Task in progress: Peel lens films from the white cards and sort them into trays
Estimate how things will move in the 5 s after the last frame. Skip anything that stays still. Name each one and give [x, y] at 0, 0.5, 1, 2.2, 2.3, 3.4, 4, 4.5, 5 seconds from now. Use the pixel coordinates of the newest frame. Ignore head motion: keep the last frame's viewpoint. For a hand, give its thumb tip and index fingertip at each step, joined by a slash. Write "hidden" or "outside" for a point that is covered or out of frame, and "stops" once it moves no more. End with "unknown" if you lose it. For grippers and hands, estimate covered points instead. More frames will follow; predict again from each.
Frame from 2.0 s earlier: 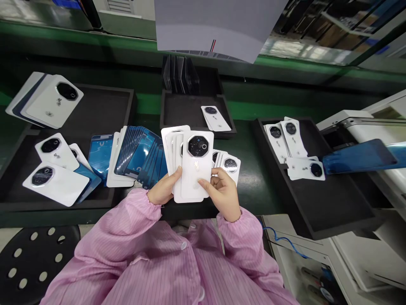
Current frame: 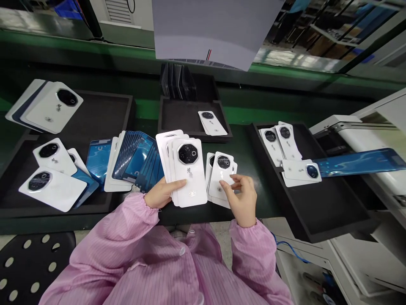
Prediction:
fanned bunch of white cards: [180, 169] [179, 172] [179, 172] [180, 175] [180, 175] [192, 204] [192, 191] [191, 187] [197, 194]
white card with black lens: [221, 176] [223, 170] [223, 170] [223, 170] [223, 170] [223, 170] [227, 176] [275, 161] [216, 175]
white card with black lens: [190, 172] [190, 162] [190, 163] [189, 166] [189, 165] [204, 182] [202, 174] [201, 172] hidden
left hand: [188, 181]/[191, 166] [177, 168]/[192, 166] [177, 168]/[191, 166] [177, 169]/[192, 167] [177, 168]/[192, 167] [200, 194]/[215, 185] [199, 190]/[217, 189] [198, 190]/[208, 175] [205, 196]/[216, 178]
right hand: [221, 183]/[228, 178] [195, 177]/[202, 175] [194, 177]/[201, 175] [192, 176]/[199, 177] [191, 176]/[200, 177] [213, 198]/[222, 198] [223, 184]/[234, 182] [275, 180]/[273, 176] [225, 183]/[232, 153]

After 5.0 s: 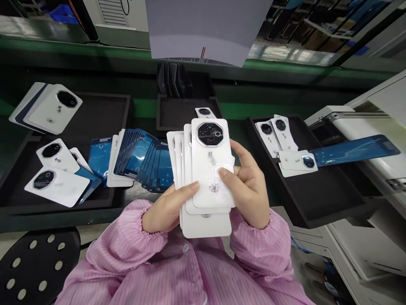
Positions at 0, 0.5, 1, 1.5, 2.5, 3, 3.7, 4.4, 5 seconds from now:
fanned bunch of white cards: [195, 182] [196, 184] [188, 178] [181, 179] [176, 157] [183, 164] stops
white card with black lens: [213, 163] [212, 164] [198, 165] [219, 174] hidden hidden hidden hidden hidden
white card with black lens: hidden hidden hidden [195, 171] [214, 171] hidden hidden hidden hidden
white card with black lens: hidden hidden hidden hidden [182, 156] [191, 150] [190, 149] [190, 149] [224, 106]
left hand: [203, 182]/[213, 167] [205, 182]/[218, 171] [197, 184]/[205, 171] [187, 192]/[197, 188] [184, 162]/[193, 155] [175, 160]/[200, 165] [188, 177]/[197, 177] [190, 174]/[197, 169] [190, 175]/[197, 173]
right hand: [221, 169]/[227, 142] [219, 170]/[224, 143] [226, 178]/[232, 167] [226, 179]/[232, 178] [202, 142]/[205, 141] [194, 161]/[197, 157] [205, 156]/[199, 162] [200, 162]/[202, 157] [228, 122]/[227, 121]

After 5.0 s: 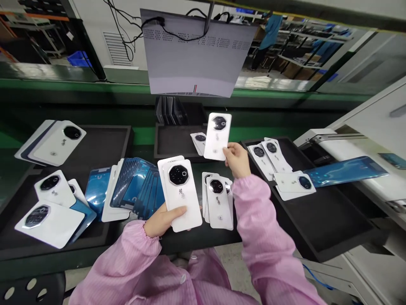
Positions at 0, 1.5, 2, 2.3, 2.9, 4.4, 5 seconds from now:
fanned bunch of white cards: [180, 193] [188, 199] [179, 191] [178, 185] [178, 184] [188, 194] hidden
white card with black lens: [218, 136] [210, 142] stops
white card with black lens: [183, 195] [195, 186] [192, 195] [187, 220] [189, 222] [223, 192] [227, 187]
white card with black lens: hidden hidden [176, 183] [179, 183] [179, 183] [188, 194] [208, 196]
left hand: [189, 208]/[196, 204] [180, 196]/[204, 207] [174, 191]/[191, 190] [165, 191]/[188, 190] [164, 191]/[192, 194] [186, 199]/[190, 189] [185, 196]/[184, 181]
right hand: [223, 151]/[222, 149] [197, 197]/[198, 196] [195, 208]/[197, 202] [193, 229]/[192, 203] [196, 231]/[192, 209] [229, 196]/[237, 195] [215, 211]/[215, 206]

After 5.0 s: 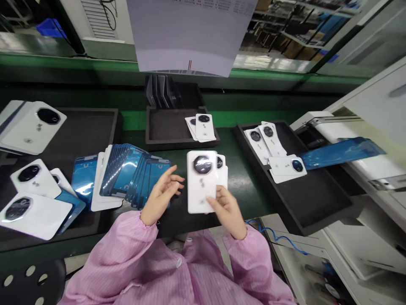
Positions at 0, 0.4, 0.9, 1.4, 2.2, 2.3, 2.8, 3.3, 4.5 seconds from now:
stack of white cards: [220, 175] [220, 175] [220, 175] [223, 174] [216, 183] [214, 182] [206, 184] [202, 197] hidden
white card with black lens: [202, 181] [224, 170] [224, 169] [222, 193] [212, 182] [211, 181] [208, 182] hidden hidden
white card with black lens: [34, 215] [34, 215] [34, 215] [34, 215] [34, 215] [34, 215] [34, 215] [34, 215] [28, 226]
left hand: [178, 182]/[177, 167] [183, 181]/[185, 173] [207, 203]/[214, 195] [207, 203]/[214, 194] [211, 196]/[200, 177] [212, 195]/[200, 176] [202, 193]/[198, 176] [202, 188]/[196, 173] outside/[9, 207]
right hand: [209, 196]/[209, 191] [226, 181]/[230, 182] [227, 181]/[229, 180] [228, 205]/[225, 196] [214, 181]/[221, 175] [211, 179]/[220, 173] [214, 187]/[215, 176] [215, 197]/[214, 193] unknown

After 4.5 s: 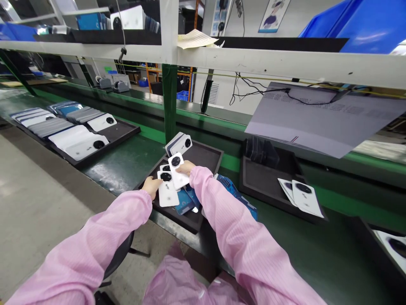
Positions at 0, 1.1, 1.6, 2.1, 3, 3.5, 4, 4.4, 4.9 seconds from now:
stack of white cards: hidden [163, 170] [148, 179] [170, 186] [178, 182] [152, 185] [176, 193] [154, 192] [158, 196]
blue-filmed card: [185, 201] [185, 201] [179, 191] [193, 167] hidden hidden hidden hidden hidden
blue-filmed card: [193, 195] [193, 195] [193, 195] [193, 195] [193, 195] [194, 192] [181, 190] hidden hidden
white card with lens opening: [184, 172] [184, 172] [184, 172] [184, 172] [184, 172] [184, 172] [184, 172] [184, 172] [172, 184]
left hand: [161, 172]/[162, 173] [169, 170]/[160, 163] [143, 170]/[146, 168] [165, 173]/[171, 171] [158, 178]/[175, 170] [148, 176]/[147, 171] [157, 178]/[173, 175] [151, 183]/[152, 178] [152, 187]/[150, 181]

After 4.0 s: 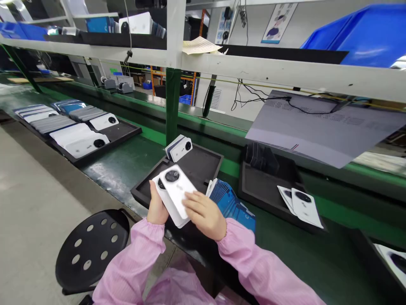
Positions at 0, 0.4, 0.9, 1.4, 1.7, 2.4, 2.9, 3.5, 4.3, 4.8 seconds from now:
stack of white cards: [174, 197] [152, 195] [156, 199] [153, 201] [155, 199] [169, 183] [160, 171] [163, 177] stops
stack of blue-filmed cards: [231, 206] [231, 206] [231, 206] [231, 206] [231, 206] [231, 206] [231, 206] [231, 206] [251, 211] [250, 206]
white card with lens opening: [176, 192] [176, 192] [172, 187] [175, 181] [177, 177] hidden hidden hidden hidden hidden
left hand: [156, 180]/[172, 178] [150, 185]/[151, 180] [150, 189]/[148, 183] [149, 190]/[148, 185] [149, 185]/[153, 181] [177, 191]/[164, 179] [170, 172]/[165, 165] [167, 175]/[162, 160] [229, 203]/[223, 183] [234, 202]/[225, 189]
right hand: [189, 213]/[185, 215] [182, 185]/[185, 181] [170, 195]/[177, 186] unknown

